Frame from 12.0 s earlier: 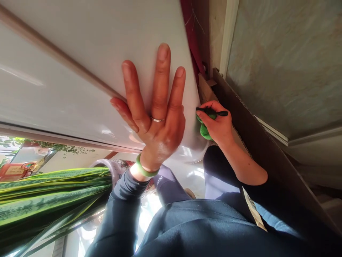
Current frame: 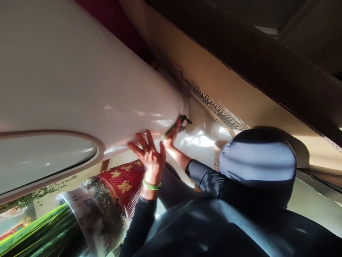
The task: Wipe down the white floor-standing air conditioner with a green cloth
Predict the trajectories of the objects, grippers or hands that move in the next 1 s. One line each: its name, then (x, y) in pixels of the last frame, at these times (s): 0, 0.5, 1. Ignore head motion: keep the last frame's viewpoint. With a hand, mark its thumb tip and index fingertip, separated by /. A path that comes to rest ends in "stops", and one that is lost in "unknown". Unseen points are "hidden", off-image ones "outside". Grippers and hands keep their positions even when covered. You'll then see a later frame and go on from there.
green cleaning cloth: (175, 126) (173, 128) (164, 108)
right hand: (167, 123)/(174, 118) (164, 124)/(172, 118) (152, 119)/(154, 102)

